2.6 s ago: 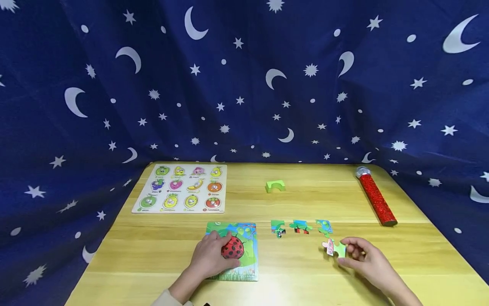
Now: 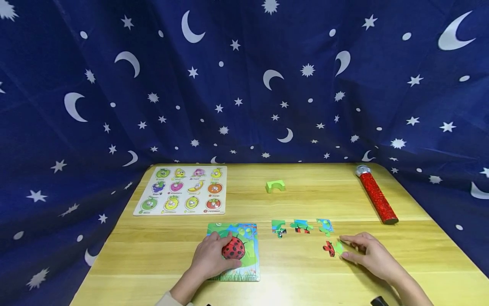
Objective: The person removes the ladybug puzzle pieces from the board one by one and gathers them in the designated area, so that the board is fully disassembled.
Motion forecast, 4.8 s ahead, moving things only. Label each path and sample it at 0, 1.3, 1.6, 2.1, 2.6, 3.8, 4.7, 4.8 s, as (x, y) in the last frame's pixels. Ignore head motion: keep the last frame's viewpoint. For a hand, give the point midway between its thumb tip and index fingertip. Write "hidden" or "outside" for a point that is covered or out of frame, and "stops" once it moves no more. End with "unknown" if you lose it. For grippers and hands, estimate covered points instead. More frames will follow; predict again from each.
left hand: (241, 253) (221, 254) (223, 253) stops
right hand: (345, 248) (243, 253) (242, 252) (242, 253) (242, 253) (241, 254) (241, 246) (242, 245)

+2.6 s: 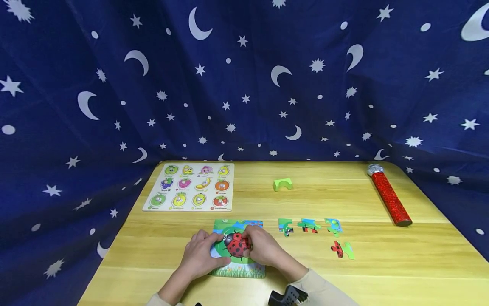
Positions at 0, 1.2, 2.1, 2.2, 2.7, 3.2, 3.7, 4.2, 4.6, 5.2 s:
red black-spotted jigsaw piece: (238, 245) (239, 244) (239, 242) (241, 239) (241, 238) (243, 236) (254, 236) (330, 250) (323, 252) (317, 252)
right hand: (248, 252) (247, 252) (247, 245) (248, 244) (248, 244) (250, 244) (264, 244) (336, 257) (333, 259) (327, 257)

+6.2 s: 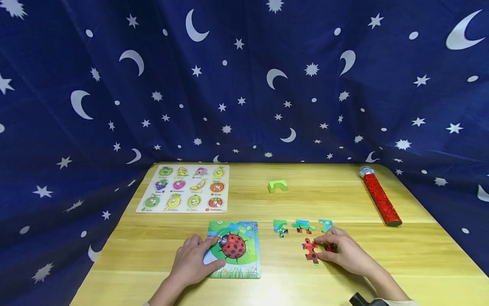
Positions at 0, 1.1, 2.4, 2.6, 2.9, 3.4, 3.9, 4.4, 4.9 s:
right hand: (323, 252) (322, 253) (224, 251) stops

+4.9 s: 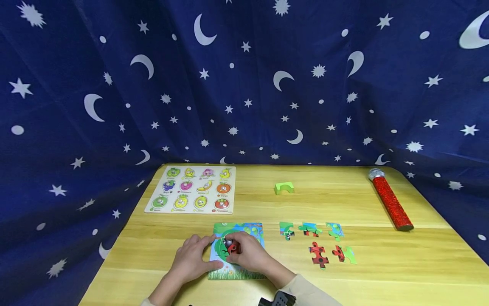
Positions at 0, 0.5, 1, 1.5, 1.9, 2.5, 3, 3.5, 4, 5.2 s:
green jigsaw piece with ladybug head: (225, 245) (249, 243) (305, 250) (294, 251) stops
right hand: (230, 252) (256, 250) (310, 255) (300, 257) (300, 259) (299, 260) (301, 262) (302, 261) (302, 261) (293, 255)

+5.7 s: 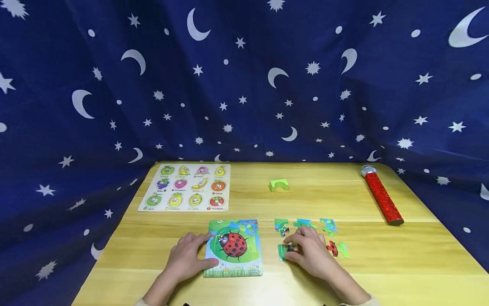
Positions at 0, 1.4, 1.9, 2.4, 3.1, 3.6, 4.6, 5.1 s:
left hand: (219, 252) (219, 252) (222, 253) (234, 258) (235, 261) stops
right hand: (288, 254) (254, 263) (254, 263) (253, 264) (257, 268) (257, 269) (257, 272) (270, 267)

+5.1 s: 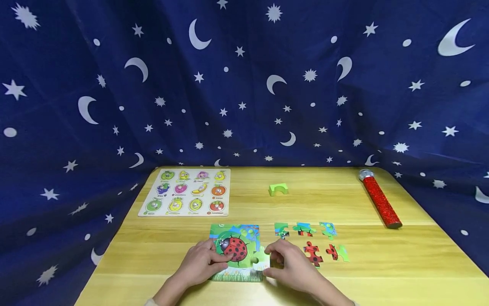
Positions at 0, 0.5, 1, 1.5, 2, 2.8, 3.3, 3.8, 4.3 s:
light green and white jigsaw corner piece: (261, 261) (317, 267) (352, 275) (351, 280) stops
right hand: (270, 270) (327, 275) (362, 283) (363, 290) stops

